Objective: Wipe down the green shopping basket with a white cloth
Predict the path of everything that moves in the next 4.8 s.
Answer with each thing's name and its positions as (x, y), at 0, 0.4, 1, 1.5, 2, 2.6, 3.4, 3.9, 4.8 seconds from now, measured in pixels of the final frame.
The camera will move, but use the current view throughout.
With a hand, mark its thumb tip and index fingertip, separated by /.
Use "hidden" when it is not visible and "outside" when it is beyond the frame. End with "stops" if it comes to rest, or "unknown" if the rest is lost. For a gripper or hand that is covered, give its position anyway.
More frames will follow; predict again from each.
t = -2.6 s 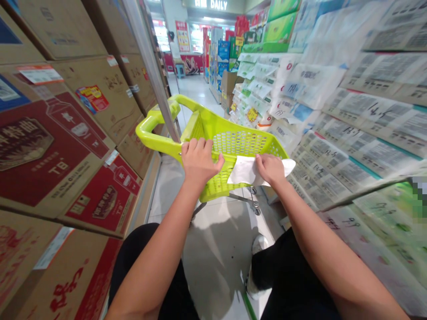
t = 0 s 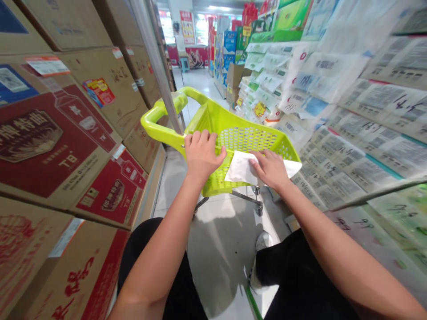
lime green shopping cart: (222, 137) (228, 137) (222, 137) (221, 137) (226, 137) (221, 135) (220, 135) (228, 138) (230, 137)
white cloth: (257, 169) (246, 168) (255, 168) (250, 167) (252, 168) (257, 166) (258, 168) (242, 169) (245, 168)
left hand: (223, 147)/(219, 139) (232, 152)/(226, 143) (225, 149)/(220, 144) (220, 147)/(215, 142) (232, 152)/(225, 145) (223, 148)/(217, 142) (214, 148)/(214, 141) (220, 157)/(224, 144) (220, 155)/(226, 139)
right hand: (251, 161)/(250, 153) (232, 153)/(233, 153) (244, 155)/(246, 152) (240, 156)/(245, 160) (242, 153)/(244, 158) (247, 159)/(251, 157) (241, 162)/(246, 158) (223, 158)/(231, 156) (225, 157)/(235, 155)

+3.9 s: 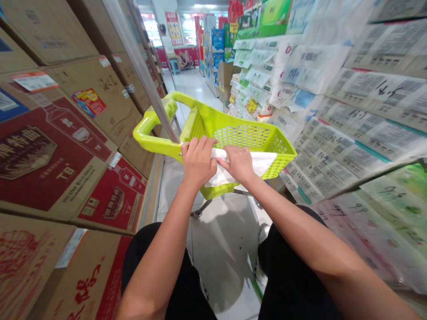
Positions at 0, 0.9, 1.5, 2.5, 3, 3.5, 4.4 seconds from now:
white cloth: (236, 166) (239, 165) (242, 166) (252, 168) (243, 166) (254, 168) (255, 167)
left hand: (213, 157)/(216, 144) (213, 155)/(218, 139) (213, 154)/(216, 139) (217, 158)/(218, 143) (216, 155)/(218, 147) (219, 151)/(218, 150) (222, 151)/(218, 147)
right hand: (216, 158)/(225, 155) (219, 156)/(229, 154) (223, 158)/(232, 155) (237, 158)/(246, 160) (229, 154)/(237, 156) (236, 157)/(244, 159) (240, 158)/(249, 161)

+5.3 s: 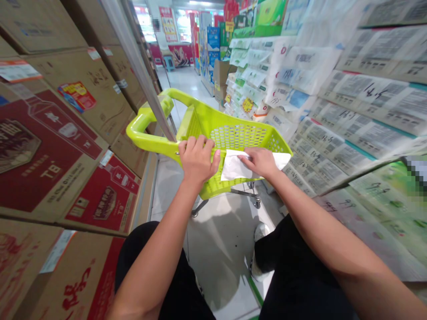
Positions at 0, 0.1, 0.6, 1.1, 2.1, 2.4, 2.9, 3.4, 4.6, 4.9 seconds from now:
white cloth: (250, 164) (251, 165) (239, 167) (248, 165) (242, 166) (240, 167) (249, 165) (235, 165) (245, 162) (245, 160)
left hand: (218, 151)/(214, 148) (219, 155)/(217, 148) (216, 159)/(217, 146) (214, 157)/(213, 146) (220, 155)/(217, 145) (213, 153)/(211, 146) (214, 150)/(213, 146) (210, 149)/(209, 145) (209, 150)/(206, 150) (219, 153)/(213, 151)
right hand: (239, 156)/(245, 159) (238, 156)/(244, 159) (223, 156)/(229, 157) (234, 157)/(238, 157) (225, 159)/(225, 154) (224, 158)/(229, 157) (240, 151)/(242, 157) (221, 162)/(221, 149) (236, 149)/(242, 155) (231, 143)/(240, 155)

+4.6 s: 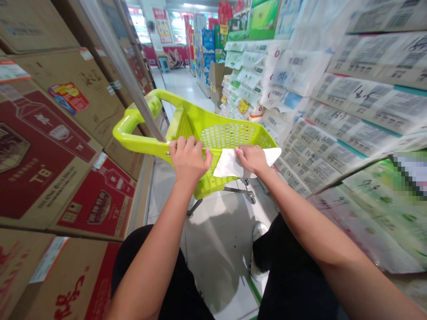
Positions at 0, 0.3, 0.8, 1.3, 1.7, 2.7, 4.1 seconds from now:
left hand: (207, 151)/(205, 151) (217, 154)/(211, 152) (217, 158)/(212, 155) (210, 152)/(207, 155) (208, 155)/(204, 157) (208, 155)/(207, 155) (220, 157)/(215, 144)
right hand: (234, 149)/(239, 156) (229, 144)/(238, 155) (223, 138)/(226, 153) (244, 149)/(251, 159) (241, 144)/(249, 156) (228, 158)/(235, 158) (221, 159)/(230, 156)

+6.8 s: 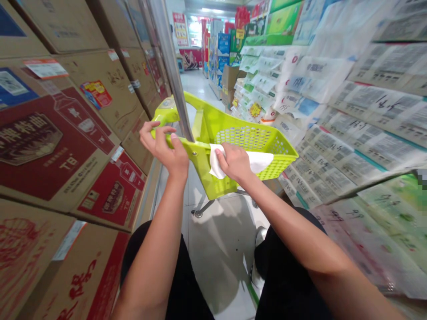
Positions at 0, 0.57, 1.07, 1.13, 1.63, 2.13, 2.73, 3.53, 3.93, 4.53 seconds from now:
lime green shopping cart: (222, 140) (229, 141) (231, 140) (230, 139) (214, 137) (224, 137) (226, 142) (226, 141) (225, 142) (226, 144)
white cloth: (237, 162) (254, 161) (258, 151) (257, 149) (264, 133) (312, 127) (270, 137) (244, 147) (247, 146) (248, 145)
left hand: (173, 135)/(176, 131) (189, 136)/(186, 135) (180, 149)/(184, 139) (182, 151)/(183, 134) (199, 145)/(197, 138) (242, 161)/(246, 141) (218, 134)/(212, 116) (198, 136)/(202, 137) (203, 133)/(204, 124) (202, 148)/(201, 133)
right hand: (217, 150)/(221, 153) (244, 152)/(245, 154) (251, 143)/(244, 139) (254, 141)/(246, 137) (282, 126)/(269, 130) (332, 128)/(292, 139) (254, 106)/(247, 117) (261, 126)/(262, 135) (246, 126)/(244, 122) (229, 133)/(233, 131)

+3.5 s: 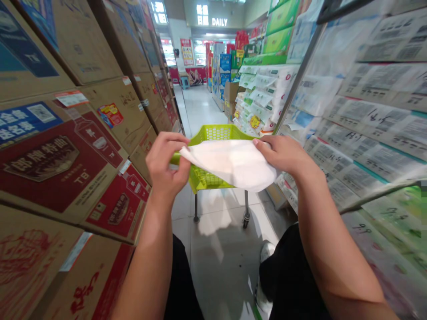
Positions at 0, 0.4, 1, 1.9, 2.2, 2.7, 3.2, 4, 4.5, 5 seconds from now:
lime green shopping cart: (218, 158) (219, 159) (220, 161) (226, 158) (229, 160) (226, 160) (220, 162) stops
white cloth: (237, 163) (240, 161) (241, 160) (256, 151) (260, 157) (256, 152) (260, 160) (244, 157) (254, 161) (253, 157)
left hand: (193, 155)/(196, 156) (198, 152)/(201, 143) (196, 166)/(198, 150) (205, 158)/(206, 156) (208, 161)/(209, 159) (201, 158)/(204, 159) (204, 158)/(201, 162) (203, 156)/(203, 163) (208, 158)/(206, 166) (214, 160)/(212, 168)
right hand: (253, 142)/(256, 149) (237, 145)/(238, 138) (222, 151)/(228, 146) (260, 142)/(266, 144) (258, 139)/(267, 149) (263, 149)/(268, 152) (249, 138)/(257, 148) (221, 150)/(228, 143) (225, 141)/(237, 148) (232, 148)/(244, 150)

